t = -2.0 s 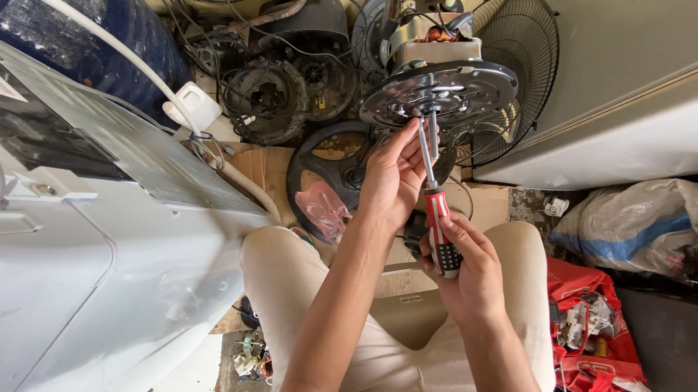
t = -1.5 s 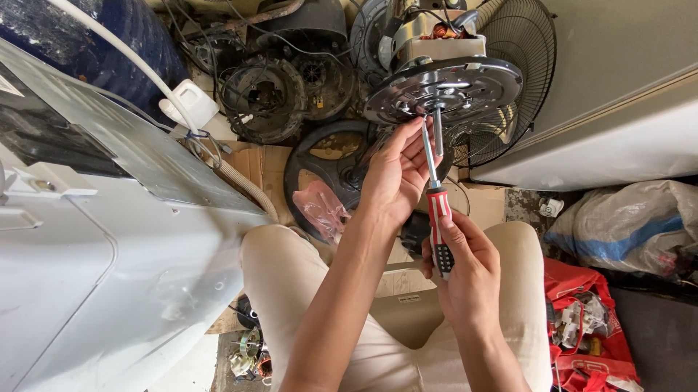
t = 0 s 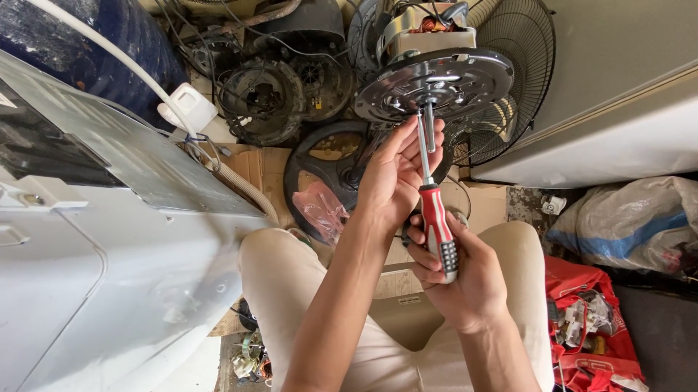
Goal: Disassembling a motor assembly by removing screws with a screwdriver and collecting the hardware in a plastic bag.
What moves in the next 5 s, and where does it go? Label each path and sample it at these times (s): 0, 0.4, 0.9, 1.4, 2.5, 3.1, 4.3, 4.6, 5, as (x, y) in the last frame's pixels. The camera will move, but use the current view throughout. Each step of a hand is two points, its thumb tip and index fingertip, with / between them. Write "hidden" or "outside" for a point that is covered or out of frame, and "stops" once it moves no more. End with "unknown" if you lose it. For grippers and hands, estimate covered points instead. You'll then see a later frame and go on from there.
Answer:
red and white flag-pattern screwdriver: (432, 200) (425, 200) (434, 199) (434, 198) (442, 196) (440, 197) (449, 192) (458, 191) (440, 193)
left hand: (415, 119)/(432, 120) (412, 121)/(422, 118) (414, 123)/(425, 119) (409, 126)/(417, 119) (441, 160)/(443, 156) (387, 121)/(376, 111) (387, 121)/(375, 118) (384, 124)/(372, 120) (382, 122)/(369, 118)
right hand: (445, 216)/(414, 223) (442, 218)/(415, 215) (436, 228)/(437, 222) (441, 232)/(446, 225) (450, 217)/(439, 209) (456, 208)/(430, 216) (472, 200)/(439, 208) (469, 200)/(461, 198) (453, 216)/(435, 212)

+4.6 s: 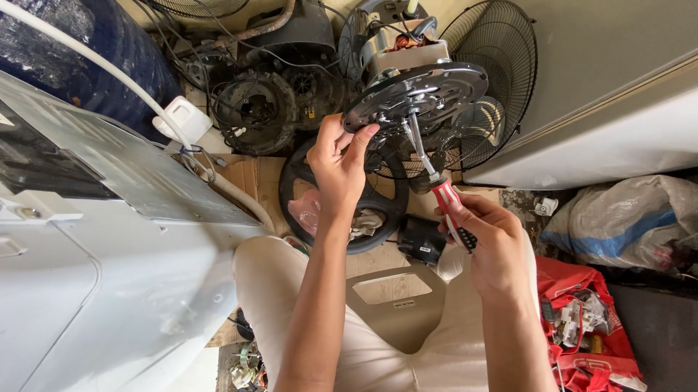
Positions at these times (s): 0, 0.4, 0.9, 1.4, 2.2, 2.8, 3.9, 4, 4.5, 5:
red and white flag-pattern screwdriver: (444, 192) (427, 194) (429, 196) (433, 195) (430, 196) (427, 197) (424, 200) (430, 198) (422, 202) (431, 199)
right hand: (454, 201)/(447, 199) (440, 216)/(423, 213) (440, 209)/(420, 214) (454, 205)/(430, 213) (445, 206)/(411, 211) (442, 205)/(411, 207) (438, 209)/(414, 220) (445, 209)/(428, 219) (435, 211)/(417, 225) (439, 214)/(430, 223)

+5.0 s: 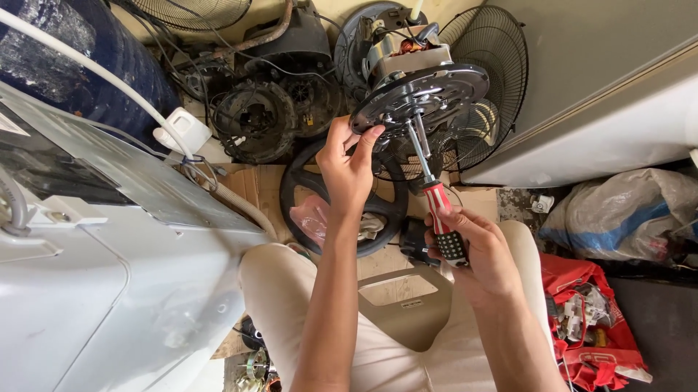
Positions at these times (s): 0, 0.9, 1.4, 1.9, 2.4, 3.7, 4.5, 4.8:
red and white flag-pattern screwdriver: (436, 196) (430, 197) (431, 198) (424, 200) (419, 210) (405, 211) stops
left hand: (377, 127)/(368, 125) (379, 127)/(368, 124) (376, 128)/(367, 126) (373, 137)/(363, 124) (382, 138)/(365, 101) stops
right hand: (444, 210)/(436, 220) (447, 209)/(429, 205) (430, 208)/(427, 200) (430, 205)/(414, 209) (412, 229)/(404, 217) (403, 226)/(400, 222) stops

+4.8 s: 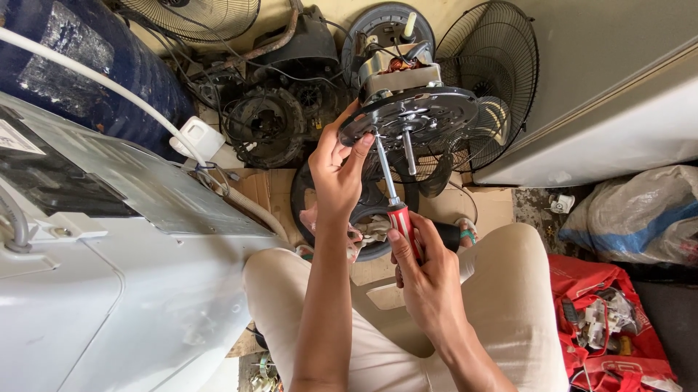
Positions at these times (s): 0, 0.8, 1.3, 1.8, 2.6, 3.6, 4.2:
red and white flag-pattern screwdriver: (398, 216) (394, 215) (394, 215) (401, 213) (395, 203) (388, 202) (381, 200)
left hand: (369, 138)/(356, 107) (369, 137)/(355, 106) (371, 137)/(357, 106) (370, 137)/(357, 106) (349, 183)/(363, 196) (393, 214)/(381, 201) (403, 206)/(384, 196)
right hand: (394, 232)/(394, 225) (410, 233)/(386, 229) (409, 229)/(380, 232) (404, 235)/(401, 231) (414, 223)/(388, 225) (396, 253)/(408, 230) (384, 259)/(399, 237)

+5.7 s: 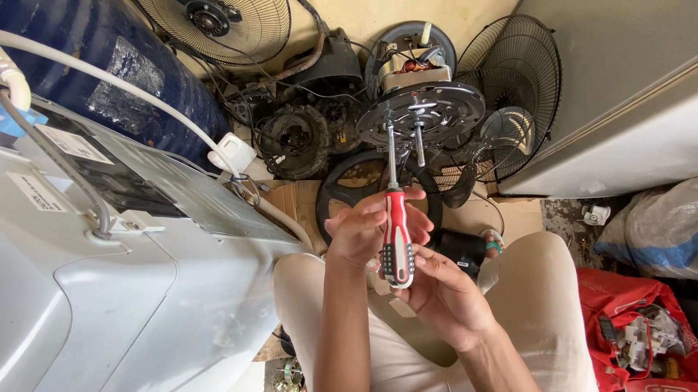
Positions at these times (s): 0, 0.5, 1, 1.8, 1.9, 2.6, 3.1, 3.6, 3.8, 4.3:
red and white flag-pattern screwdriver: (396, 206) (406, 206) (400, 203) (408, 193) (411, 195) (404, 193) (405, 188) (408, 183) (412, 182) (403, 167)
fan motor assembly with round black plate: (420, 106) (420, 106) (420, 106) (423, 99) (423, 103) (419, 98) (423, 97) (422, 92) (423, 90) (412, 67)
left hand: (384, 217)/(423, 195) (405, 209)/(433, 199) (393, 209)/(413, 206) (405, 184)/(426, 176) (405, 182)/(425, 179) (405, 173)/(419, 175) (409, 170)/(420, 177) (406, 170)/(422, 172) (412, 167)/(423, 171) (400, 145)/(408, 149)
right hand: (414, 259)/(390, 251) (427, 252)/(403, 244) (411, 244)/(398, 250) (416, 198)/(396, 221) (421, 197)/(398, 222) (412, 195)/(391, 213) (421, 189)/(396, 218) (422, 187)/(398, 214) (421, 183)/(400, 213) (412, 170)/(395, 201)

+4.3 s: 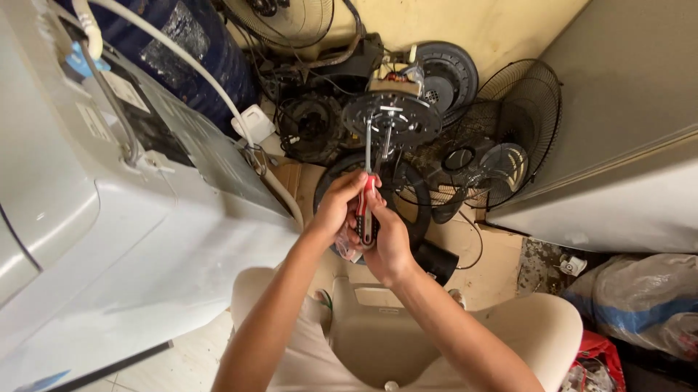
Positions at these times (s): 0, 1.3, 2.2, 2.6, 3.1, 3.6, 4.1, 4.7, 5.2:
red and white flag-pattern screwdriver: (369, 186) (372, 195) (386, 200) (385, 220) (419, 201) (417, 206) (415, 194) (423, 188) (422, 186)
fan motor assembly with round black plate: (393, 110) (391, 119) (401, 123) (396, 114) (396, 110) (396, 112) (398, 109) stops
left hand: (372, 169)/(383, 174) (357, 177)/(392, 204) (376, 150)/(361, 139) (373, 142)/(357, 132) (373, 139)/(354, 127) (393, 144)/(394, 116) (401, 137)/(397, 108) stops
right hand: (371, 190)/(351, 211) (382, 193)/(361, 213) (398, 202)/(384, 227) (392, 228)/(382, 256) (421, 209)/(405, 209) (417, 214)/(408, 216) (415, 206)/(406, 196) (423, 200)/(414, 194) (420, 200)/(412, 198)

